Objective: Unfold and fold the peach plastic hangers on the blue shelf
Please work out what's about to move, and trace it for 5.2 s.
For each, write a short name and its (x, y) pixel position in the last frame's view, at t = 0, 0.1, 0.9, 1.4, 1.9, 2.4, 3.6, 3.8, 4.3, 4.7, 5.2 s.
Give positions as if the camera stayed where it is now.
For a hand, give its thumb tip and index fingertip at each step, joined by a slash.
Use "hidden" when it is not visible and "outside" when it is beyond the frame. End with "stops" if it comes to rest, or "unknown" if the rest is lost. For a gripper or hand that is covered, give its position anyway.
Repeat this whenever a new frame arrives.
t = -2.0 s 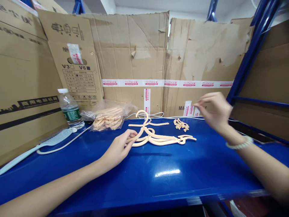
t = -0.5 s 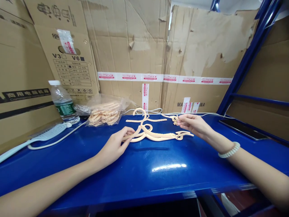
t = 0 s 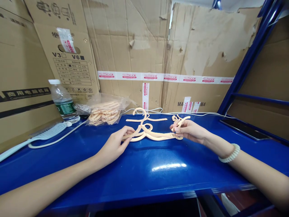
peach plastic hanger: (141, 125) (141, 125) (143, 131) (140, 122) (148, 131) (147, 131) (148, 128) stops
small peach hanger end hook: (180, 122) (179, 122) (178, 122) (181, 117) (186, 131) (182, 130) stops
left hand: (132, 137)/(135, 133) (131, 137)/(135, 133) (133, 137)/(136, 135) (132, 135)/(135, 132) (131, 142)/(135, 140) (131, 144)/(132, 145) (131, 136)/(136, 129) (131, 137)/(137, 130) (130, 139)/(136, 130) (131, 138)/(139, 131) (132, 140)/(140, 139)
right hand: (173, 130)/(173, 127) (173, 133)/(173, 130) (171, 135)/(175, 133) (175, 122)/(173, 124) (187, 131)/(185, 131) (176, 135)/(174, 130) (171, 134)/(167, 129) (169, 135)/(166, 132) (171, 139)/(165, 139) (170, 138)/(163, 139) (170, 133)/(164, 132)

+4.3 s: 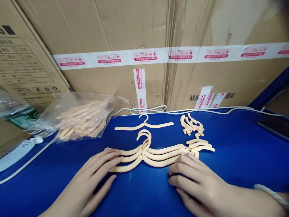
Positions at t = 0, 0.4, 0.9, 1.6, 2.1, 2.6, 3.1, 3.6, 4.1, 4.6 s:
peach plastic hanger: (144, 124) (144, 124) (144, 124) (144, 124) (144, 124) (144, 124) (144, 124) (144, 124) (144, 124) (151, 118)
left hand: (112, 178)/(123, 160) (112, 181)/(124, 167) (108, 194)/(125, 187) (106, 202)/(122, 195) (105, 200)/(121, 195) (106, 200)/(119, 199) (110, 206)/(120, 214) (108, 204)/(119, 212) (107, 205)/(118, 213) (99, 203)/(112, 211)
right hand: (182, 189)/(169, 190) (180, 188)/(166, 188) (181, 177)/(168, 178) (186, 177)/(178, 182) (193, 166)/(185, 170) (201, 156)/(193, 158) (212, 143)/(203, 141) (181, 121)/(174, 121) (168, 129)/(163, 127) (178, 131)/(177, 131)

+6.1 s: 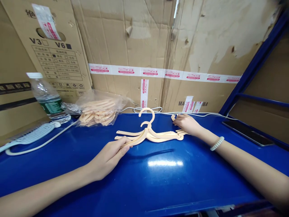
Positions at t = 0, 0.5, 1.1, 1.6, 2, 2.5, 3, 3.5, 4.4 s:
peach plastic hanger: (149, 126) (149, 125) (146, 125) (147, 125) (150, 130) (149, 134) (144, 125) (147, 128) (148, 132)
small peach hanger end hook: (174, 118) (186, 116) (172, 118) (181, 118) (181, 121) (179, 125) (181, 118) (191, 122) (186, 131)
left hand: (130, 145)/(131, 151) (130, 144)/(131, 150) (127, 142)/(130, 144) (126, 142)/(126, 148) (127, 143)/(130, 145) (127, 146)/(127, 150) (128, 144)/(133, 141) (126, 141)/(126, 141) (130, 154)/(135, 146)
right hand: (175, 123)/(174, 125) (187, 112)/(188, 111) (177, 127)/(177, 117) (178, 128)/(178, 126) (178, 131)/(178, 131) (174, 135)/(178, 135) (174, 128)/(176, 127) (189, 122)/(185, 124) (183, 128)/(183, 127)

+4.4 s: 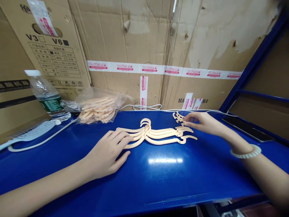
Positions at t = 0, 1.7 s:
left hand: (129, 150)/(134, 142) (134, 147)/(140, 132)
right hand: (182, 124)/(182, 123) (171, 121)/(167, 111)

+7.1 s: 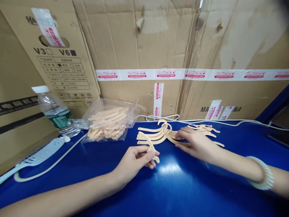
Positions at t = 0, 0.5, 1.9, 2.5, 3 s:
peach plastic hanger: (168, 136) (179, 133) (191, 147) (183, 135) (179, 134)
small peach hanger end hook: (150, 145) (138, 140) (139, 137) (132, 139) (136, 144)
left hand: (157, 151)/(159, 155) (151, 146)/(149, 149) (149, 144)/(145, 147) (150, 143)/(143, 145) (163, 189)/(172, 186)
right hand: (176, 143)/(176, 143) (194, 144)/(193, 144) (204, 151)/(196, 146) (200, 150)/(194, 144) (196, 145)/(190, 142)

